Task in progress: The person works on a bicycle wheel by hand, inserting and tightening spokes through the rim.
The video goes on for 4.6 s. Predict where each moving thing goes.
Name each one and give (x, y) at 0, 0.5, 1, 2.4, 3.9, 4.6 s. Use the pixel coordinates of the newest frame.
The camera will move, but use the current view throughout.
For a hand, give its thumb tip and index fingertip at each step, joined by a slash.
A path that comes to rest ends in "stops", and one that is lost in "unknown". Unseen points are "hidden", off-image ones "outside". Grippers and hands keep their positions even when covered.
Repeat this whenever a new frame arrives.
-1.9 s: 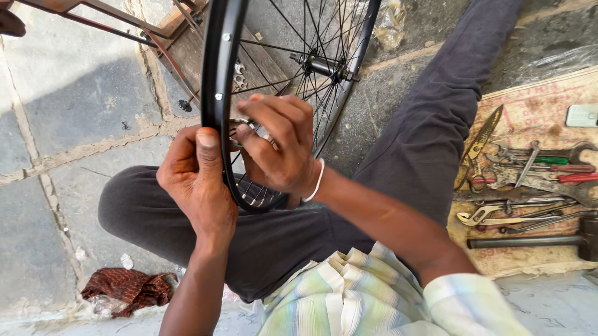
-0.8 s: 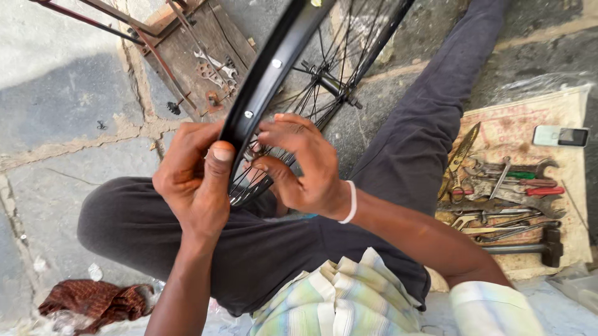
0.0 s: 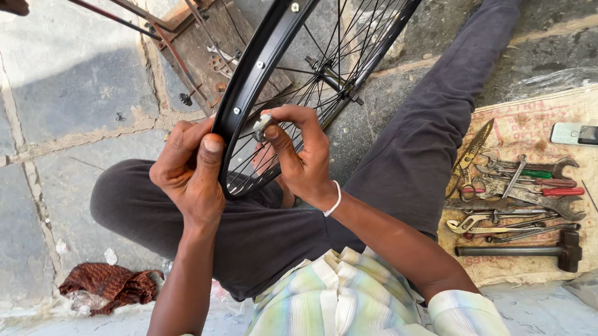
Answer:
black spoked bicycle wheel: (318, 77) (314, 82) (316, 86) (309, 74) (306, 81) (302, 82)
round metal spoke wrench: (263, 128) (243, 144) (275, 130) (239, 123) (237, 124) (234, 133)
left hand: (219, 138)/(214, 116) (216, 140)/(220, 139) (219, 125)/(221, 143) (212, 123)/(225, 121) (210, 125)/(216, 127) (213, 128)/(213, 124)
right hand: (269, 131)/(274, 110) (240, 136)/(234, 126) (266, 145)/(282, 124) (236, 146)/(245, 111) (234, 137)/(243, 114) (228, 139)/(235, 120)

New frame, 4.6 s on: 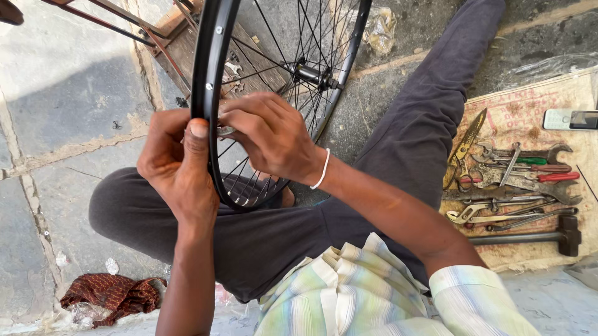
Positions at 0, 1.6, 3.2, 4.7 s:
black spoked bicycle wheel: (290, 77) (291, 66) (191, 38) (334, 49)
round metal spoke wrench: (225, 131) (219, 115) (408, 118) (266, 107)
left hand: (203, 126)/(204, 122) (190, 118)/(203, 133) outside (258, 113)/(267, 117)
right hand: (220, 137)/(224, 118) (226, 140)/(223, 106) (419, 110)/(412, 116) (269, 115)/(265, 99)

